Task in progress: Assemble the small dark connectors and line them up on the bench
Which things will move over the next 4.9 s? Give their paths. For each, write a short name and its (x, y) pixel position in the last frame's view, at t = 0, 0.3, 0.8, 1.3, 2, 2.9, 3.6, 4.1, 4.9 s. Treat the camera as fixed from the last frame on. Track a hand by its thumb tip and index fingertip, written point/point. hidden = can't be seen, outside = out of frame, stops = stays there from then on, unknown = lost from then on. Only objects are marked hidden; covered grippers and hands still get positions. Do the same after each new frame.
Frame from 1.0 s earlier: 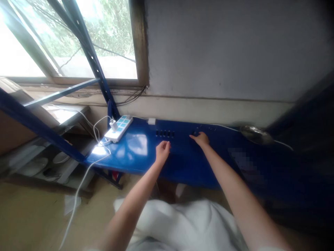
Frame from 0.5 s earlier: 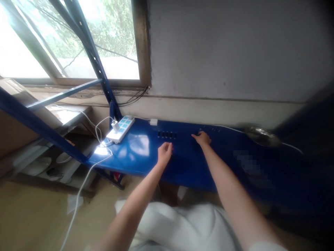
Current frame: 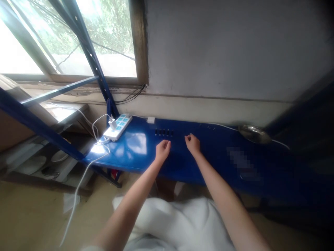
small dark connector: (189, 138) (178, 144) (177, 146) (174, 144) (168, 141) (168, 141) (176, 141) (175, 142) (182, 138)
left hand: (171, 142)/(171, 145) (174, 146)/(176, 143) (176, 148)/(179, 145) (175, 148)/(177, 147) (168, 142)/(168, 140) (168, 142)/(169, 140) (173, 145)/(175, 140) (173, 145)/(174, 143) (171, 143)/(171, 141)
right hand: (186, 136)/(186, 138) (176, 142)/(176, 143) (177, 145)/(175, 146) (177, 144)/(176, 147) (178, 140)/(178, 144) (176, 142)/(176, 142) (179, 142)/(178, 138) (178, 143)/(176, 138) (179, 136)/(180, 138)

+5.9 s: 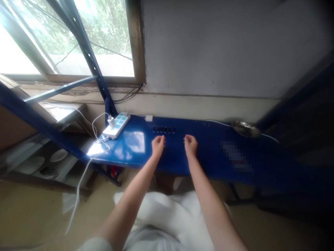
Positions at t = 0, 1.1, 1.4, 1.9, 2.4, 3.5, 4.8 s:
small dark connector: (174, 130) (174, 130) (174, 130) (174, 130) (173, 130) (165, 140) (166, 140)
right hand: (186, 137)/(186, 136) (185, 140)/(183, 141) (183, 141)/(181, 141) (175, 136)/(175, 135) (173, 133)/(174, 133) (173, 140)/(170, 138) (173, 138)/(171, 141)

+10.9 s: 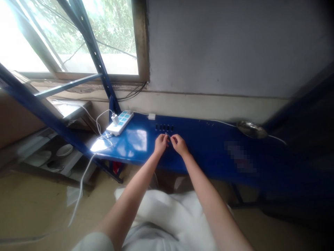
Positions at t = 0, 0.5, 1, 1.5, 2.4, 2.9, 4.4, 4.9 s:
small dark connector: (169, 138) (169, 138) (169, 137) (169, 138) (180, 136) (192, 126) stops
right hand: (172, 138)/(171, 140) (171, 140)/(170, 142) (169, 140)/(168, 141) (170, 140)/(169, 141) (177, 134)/(177, 136) (190, 126)/(190, 127) (192, 129)/(192, 127) (178, 133)/(179, 130)

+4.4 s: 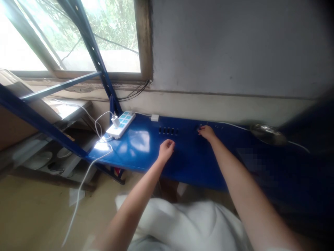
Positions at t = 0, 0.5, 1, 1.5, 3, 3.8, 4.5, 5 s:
small dark connector: (177, 131) (177, 131) (177, 132) (177, 132) (175, 143) stops
small thin metal screwdriver: hidden (185, 135) (176, 136) (177, 136) (180, 141) (181, 141) (182, 141) (178, 141)
right hand: (198, 132)/(199, 130) (183, 136)/(184, 133) (175, 135)/(177, 132) (176, 134)/(176, 135) (185, 141)/(181, 140) (184, 140)/(181, 144) (189, 139)/(185, 144) (182, 141)/(180, 142)

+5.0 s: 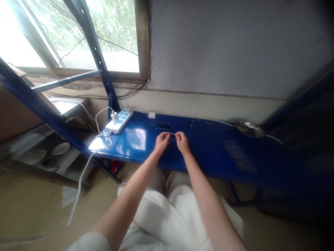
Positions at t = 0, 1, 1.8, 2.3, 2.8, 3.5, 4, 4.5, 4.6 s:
small dark connector: (170, 136) (171, 137) (193, 129) (190, 126) stops
small thin metal screwdriver: (174, 135) hidden hidden hidden hidden hidden (194, 130) (171, 133) (170, 132)
right hand: (177, 134)/(175, 136) (171, 138)/(169, 139) (189, 130)/(190, 131) (189, 128)/(189, 129) (189, 128)/(189, 128) (191, 129)/(191, 130) (191, 131)/(193, 131) (169, 133)/(170, 131) (168, 132)/(170, 131)

